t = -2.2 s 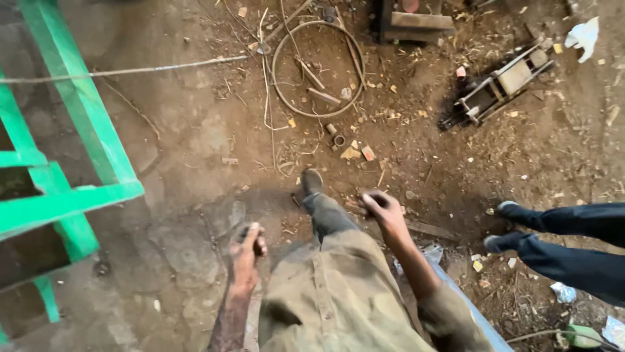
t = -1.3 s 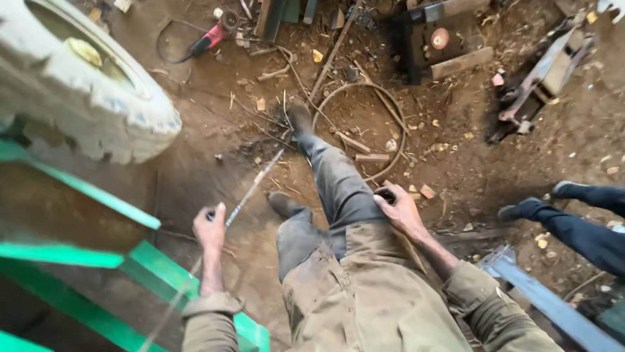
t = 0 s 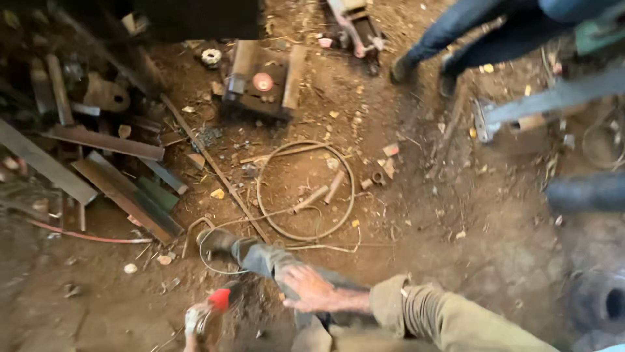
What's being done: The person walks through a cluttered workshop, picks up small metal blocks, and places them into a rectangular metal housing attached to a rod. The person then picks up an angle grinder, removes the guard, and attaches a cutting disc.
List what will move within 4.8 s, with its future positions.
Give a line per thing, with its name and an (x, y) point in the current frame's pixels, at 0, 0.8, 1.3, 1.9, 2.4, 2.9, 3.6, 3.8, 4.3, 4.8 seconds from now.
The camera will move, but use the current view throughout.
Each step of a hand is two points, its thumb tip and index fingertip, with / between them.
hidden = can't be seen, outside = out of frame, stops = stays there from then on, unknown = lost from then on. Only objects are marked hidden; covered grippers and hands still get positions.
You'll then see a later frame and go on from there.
right hand: (286, 306)/(278, 276) outside outside outside outside outside outside outside outside outside

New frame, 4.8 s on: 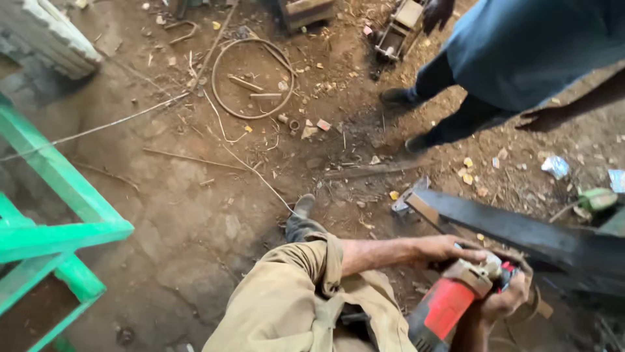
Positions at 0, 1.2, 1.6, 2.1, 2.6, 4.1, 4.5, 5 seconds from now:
red angle grinder: (450, 301) (466, 312) (451, 297) (453, 298) (457, 294) (448, 290) (462, 319) outside
worn brown grinding disc: (507, 274) (556, 329) (494, 284) (494, 278) (495, 268) (502, 264) (522, 269) (590, 287)
small metal lock nut: hidden hidden (556, 303) (528, 293) (526, 285) (517, 242) hidden hidden
small metal block: hidden hidden hidden hidden hidden (514, 233) (513, 237) (587, 252)
left hand: (485, 254)/(495, 258) (526, 290)/(556, 305) (533, 293)/(574, 285) (506, 289)/(537, 285) (510, 282)/(533, 280) (528, 264)/(523, 253) (526, 256)/(523, 249) (604, 277)/(598, 270)
right hand: (523, 272)/(507, 255) (465, 317)/(448, 294) (439, 292)/(445, 284) (447, 295)/(444, 285) (449, 295)/(443, 285) (439, 292)/(434, 285) (455, 321)/(442, 312) outside/(461, 344)

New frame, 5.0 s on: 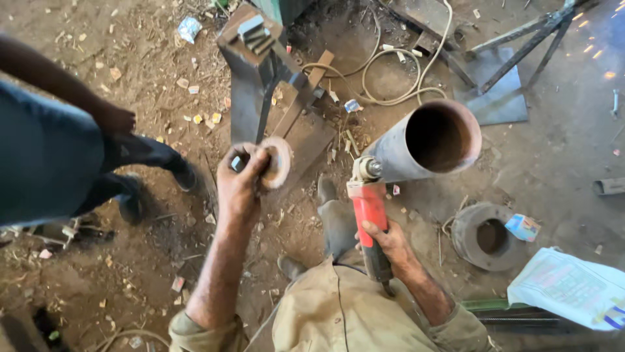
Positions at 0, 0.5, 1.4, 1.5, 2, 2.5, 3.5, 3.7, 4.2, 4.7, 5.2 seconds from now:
red angle grinder: (369, 210) (354, 108) (347, 108) (346, 108) (341, 143) (190, 296) outside outside outside outside outside
worn brown grinding disc: (273, 162) outside outside outside hidden hidden hidden hidden hidden hidden hidden
small metal block: (237, 163) outside outside outside (212, 287) outside hidden hidden hidden hidden outside
left hand: (261, 148)/(257, 147) outside outside outside (214, 269)/(215, 263) outside outside outside outside/(7, 350) outside outside
right hand: (365, 221)/(361, 223) (349, 117)/(347, 127) (340, 108)/(339, 116) (342, 110)/(340, 116) (334, 152)/(328, 147) (208, 314)/(192, 296) outside outside unknown

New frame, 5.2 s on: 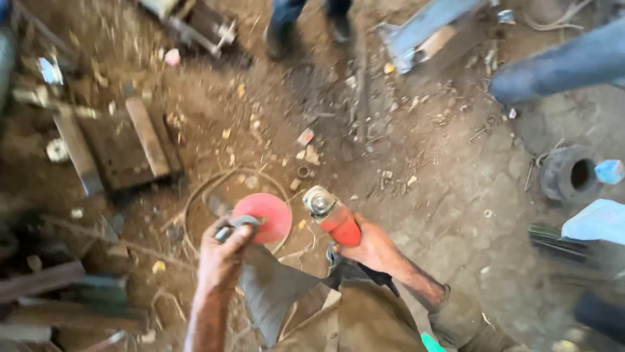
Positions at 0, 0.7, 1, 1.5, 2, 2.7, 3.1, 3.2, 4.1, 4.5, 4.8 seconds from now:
red angle grinder: (340, 226) (509, 244) (547, 204) (592, 162) (624, 135) (588, 142) (610, 148) (615, 153) outside outside outside
red cutting disc: (262, 218) (538, 233) (568, 168) (613, 119) outside (595, 104) outside outside outside outside outside
round metal washer: (245, 226) (512, 226) (562, 163) (595, 112) outside (623, 80) outside outside outside outside outside
small metal block: (223, 234) (492, 226) (541, 159) (575, 111) (612, 96) (603, 76) outside outside outside hidden hidden
left hand: (248, 230)/(249, 228) (516, 236)/(504, 226) (566, 164)/(553, 163) (601, 112)/(586, 114) outside/(617, 96) outside/(615, 71) outside outside outside outside outside
right hand: (337, 253)/(340, 222) (505, 266)/(501, 237) (541, 216)/(540, 200) (590, 172)/(581, 156) outside/(616, 137) (592, 154)/(576, 140) (609, 157)/(591, 147) (612, 159)/(593, 154) outside outside outside

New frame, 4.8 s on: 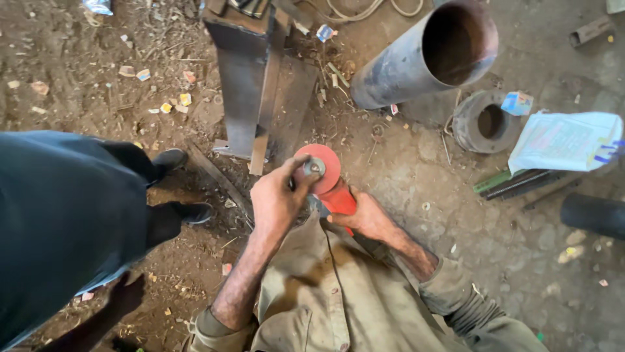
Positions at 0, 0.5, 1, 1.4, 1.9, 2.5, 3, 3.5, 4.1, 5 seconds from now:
red angle grinder: (338, 199) (336, 186) (341, 180) (342, 183) (345, 186) (344, 190) (344, 188) (345, 190) (343, 186) (343, 185)
red cutting disc: (315, 169) (310, 158) (313, 154) (315, 157) (321, 158) (321, 162) (321, 158) stops
round metal washer: (313, 168) (311, 157) (317, 151) (314, 157) (320, 158) (320, 163) (319, 159) stops
small metal lock nut: hidden hidden hidden hidden (284, 169) (308, 164) (315, 155) (328, 161) (323, 156) (324, 155)
small metal block: hidden hidden hidden (270, 174) (273, 171) (291, 180) (294, 170) hidden hidden hidden
left hand: (314, 175)/(305, 157) (314, 170)/(305, 149) (319, 164)/(308, 143) (299, 166)/(280, 141) (289, 177)/(281, 157) (311, 170)/(306, 146) (321, 168)/(316, 145) (328, 172)/(327, 157) (327, 167)/(319, 151) (323, 170)/(332, 152)
right hand: (331, 219)/(336, 193) (329, 208)/(333, 182) (335, 201)/(339, 176) (337, 203)/(343, 178) (339, 206)/(346, 182) (340, 209)/(346, 189) (340, 210)/(348, 188) (338, 210)/(346, 186) (337, 207)/(344, 185) (336, 205)/(343, 187)

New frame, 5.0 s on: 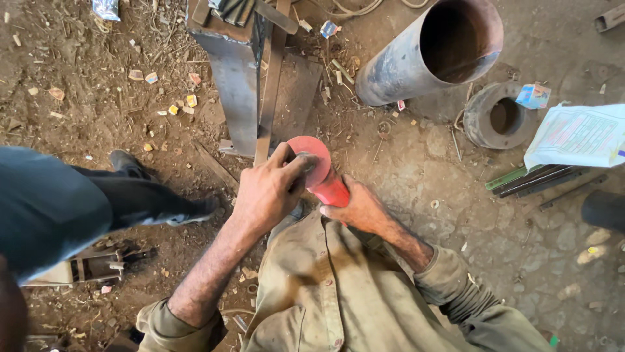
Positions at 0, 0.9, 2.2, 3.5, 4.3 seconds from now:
red cutting disc: (307, 161) (304, 156) (304, 152) (301, 147) (296, 144)
round metal washer: (307, 163) (304, 156) (306, 153) (302, 148) (297, 144)
small metal lock nut: (305, 163) (304, 156) (279, 168) (271, 162) (273, 158)
left hand: (305, 178)/(312, 161) (257, 150)/(269, 141) (285, 162)/(307, 158) (281, 158)/(302, 158) (274, 155)/(298, 147)
right hand: (323, 210)/(333, 191) (319, 211)/(317, 184) (289, 179)/(275, 156) (279, 171)/(274, 153) (276, 175)/(269, 148)

